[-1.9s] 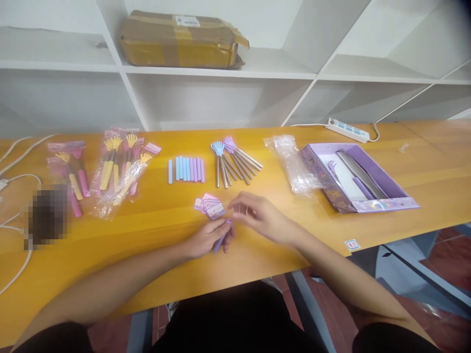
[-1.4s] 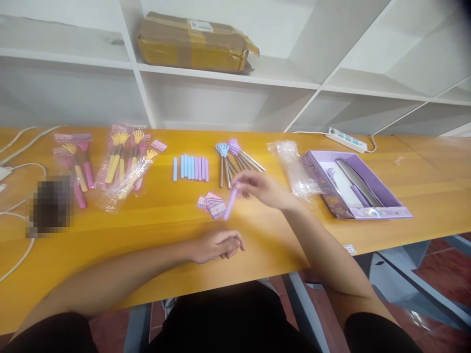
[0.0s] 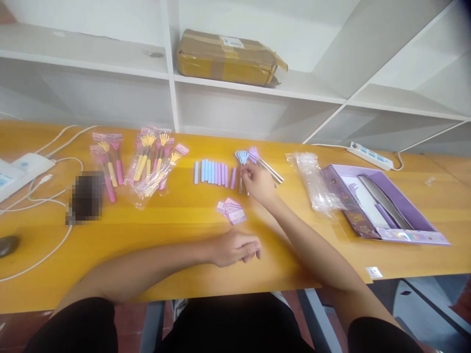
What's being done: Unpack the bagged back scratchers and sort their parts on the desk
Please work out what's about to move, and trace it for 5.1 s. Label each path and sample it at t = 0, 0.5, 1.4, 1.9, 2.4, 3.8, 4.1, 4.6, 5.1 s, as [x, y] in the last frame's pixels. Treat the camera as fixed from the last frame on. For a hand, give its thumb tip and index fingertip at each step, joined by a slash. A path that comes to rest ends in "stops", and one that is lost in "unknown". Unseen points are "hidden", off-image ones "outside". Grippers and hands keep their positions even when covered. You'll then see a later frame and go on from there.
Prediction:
yellow-claw metal back scratcher: [166, 169] [165, 162] [235, 236] [233, 238] [234, 252] [276, 227] [276, 226] [273, 223] [272, 217]
yellow handle grip: [149, 190] [148, 188] [218, 270] [213, 270] [201, 273] [250, 238] [249, 237] [248, 236] [248, 232]
clear plastic bag: [156, 181] [157, 180] [237, 248] [236, 247] [224, 261] [357, 181] [355, 174] [313, 178] [321, 175]
pink label card: [181, 149] [177, 147] [247, 205] [251, 210] [242, 209] [238, 212] stops
left hand: [260, 241]/[257, 255] [171, 169]/[161, 154] [255, 223]/[248, 215] [253, 227]/[248, 212] [254, 253]/[255, 246] [262, 244]/[263, 247] [261, 242]/[260, 247] [259, 239]/[259, 245] [258, 236]/[257, 242]
right hand: [247, 173]/[242, 174] [275, 194]/[268, 196] [260, 201]/[257, 199] [265, 202]/[262, 206] [256, 197]/[250, 201] [340, 194]/[339, 200] [354, 158]/[350, 163] [302, 172]/[301, 172] [300, 177]/[292, 177]

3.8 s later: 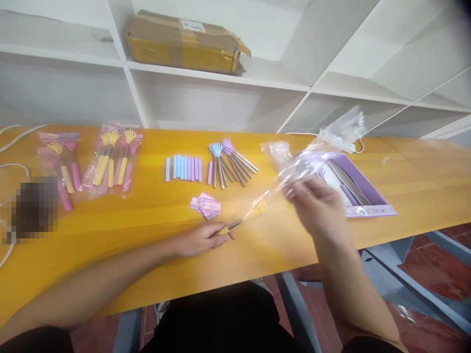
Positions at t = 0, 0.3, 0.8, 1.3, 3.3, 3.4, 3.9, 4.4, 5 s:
yellow-claw metal back scratcher: [244, 218] [245, 216] [242, 214] [241, 208] [387, 149] [337, 137] [261, 158] [254, 159] [254, 160]
yellow handle grip: [222, 231] [222, 230] [221, 228] [221, 225] [235, 256] [233, 251] [226, 237] [221, 228] [218, 218]
clear plastic bag: [309, 165] [317, 159] [283, 166] [288, 163] hidden hidden hidden hidden hidden
left hand: [230, 237]/[234, 239] [229, 234]/[232, 239] [227, 232]/[231, 237] [227, 229]/[229, 235] [241, 266]/[223, 270] [238, 256]/[221, 263] [230, 240]/[216, 252] [226, 232]/[220, 242] [230, 239]/[227, 247]
right hand: [295, 179]/[295, 185] [315, 144]/[312, 148] [273, 161]/[273, 160] [269, 165]/[263, 166] [437, 140]/[384, 149] [335, 131]/[319, 143] [257, 152]/[259, 151] [256, 153]/[256, 153] [218, 195]/[220, 193]

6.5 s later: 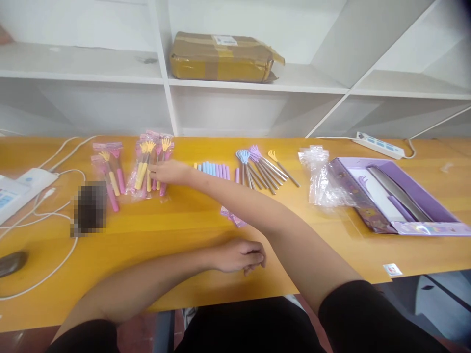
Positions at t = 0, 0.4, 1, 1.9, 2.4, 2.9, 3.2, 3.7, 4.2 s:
yellow-claw metal back scratcher: [164, 151] [163, 156] [230, 231] [235, 246] [236, 247] [240, 250] [241, 248] [234, 250] [236, 250]
yellow handle grip: [158, 182] [156, 181] [250, 275] [225, 293] [223, 292] [225, 291] [221, 291] [210, 289] [213, 289]
clear plastic bag: [161, 162] [160, 169] [243, 248] [245, 262] [244, 261] [246, 261] [246, 261] [234, 262] [238, 262]
pink label card: hidden hidden [217, 190] [252, 208] [254, 207] [251, 212] stops
left hand: [267, 261]/[262, 268] [269, 260]/[262, 267] [236, 200]/[247, 203] [251, 219]/[255, 235] [254, 222]/[258, 234] [259, 230]/[260, 233] [259, 232]/[260, 238] [256, 231]/[256, 240] [258, 233]/[254, 239]
right hand: [160, 174]/[157, 179] [161, 174]/[159, 179] [250, 293]/[243, 297] unknown

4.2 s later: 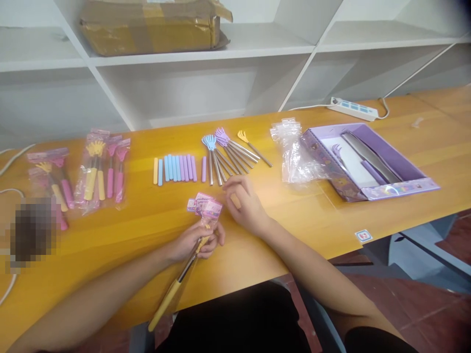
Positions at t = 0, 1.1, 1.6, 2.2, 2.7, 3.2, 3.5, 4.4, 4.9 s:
yellow-claw metal back scratcher: [196, 253] [193, 253] [209, 247] [214, 259] [216, 252] [245, 220] [249, 220] [244, 214] [242, 210]
yellow handle grip: [164, 306] [154, 304] [165, 308] [174, 325] [179, 321] [210, 268] [215, 257] [211, 256] [211, 255]
clear plastic bag: [183, 275] [177, 275] [189, 280] [198, 284] [201, 274] [278, 195] [292, 184] [293, 144] [293, 144]
pink label card: [211, 211] [209, 203] [205, 211] [203, 202] stops
left hand: [217, 231]/[217, 237] [216, 232]/[222, 243] [213, 241]/[231, 251] [223, 269]/[228, 280] [221, 259]/[228, 269] [226, 269]/[230, 277] [228, 264]/[231, 269] [227, 253]/[229, 261] [226, 248]/[227, 257]
right hand: [227, 197]/[224, 201] [218, 211]/[216, 208] [229, 211]/[232, 215] [213, 199]/[213, 200] [229, 189]/[222, 196] [312, 156]/[301, 162] [288, 169]/[285, 173] [269, 165]/[269, 167] [282, 164]/[280, 166]

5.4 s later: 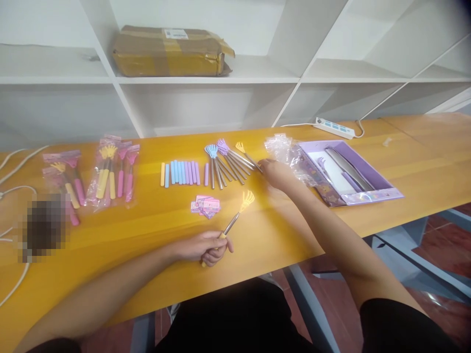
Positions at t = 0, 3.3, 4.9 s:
yellow-claw metal back scratcher: [240, 212] [255, 159] [255, 159]
yellow handle grip: [215, 247] [146, 167] [160, 171]
left hand: [229, 241]/[228, 251] [150, 176]/[144, 162] unknown
right hand: [264, 168]/[260, 165] [273, 163]/[268, 164] [280, 172]/[274, 173]

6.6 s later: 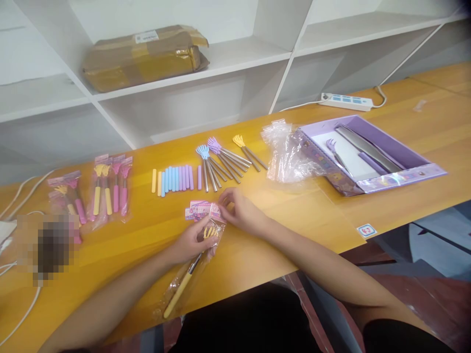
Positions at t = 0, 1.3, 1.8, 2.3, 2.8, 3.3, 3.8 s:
yellow back scratcher with handle: [191, 270] [186, 278] [196, 267] [218, 235] [224, 233] [224, 229] [222, 228]
clear plastic bag: [192, 269] [186, 277] [194, 263] [243, 181] [305, 132] [281, 152] [284, 147]
left hand: [219, 238]/[221, 217] [223, 260]/[232, 242] [217, 258]/[222, 239] [216, 257]/[223, 257] [217, 246]/[222, 256] [217, 241]/[221, 253] [217, 242]/[221, 252]
right hand: [220, 207]/[224, 200] [212, 199]/[216, 202] [225, 216]/[237, 220] [250, 184]/[260, 184] [307, 116]/[310, 123] [274, 161]/[266, 156] [284, 162]/[274, 162]

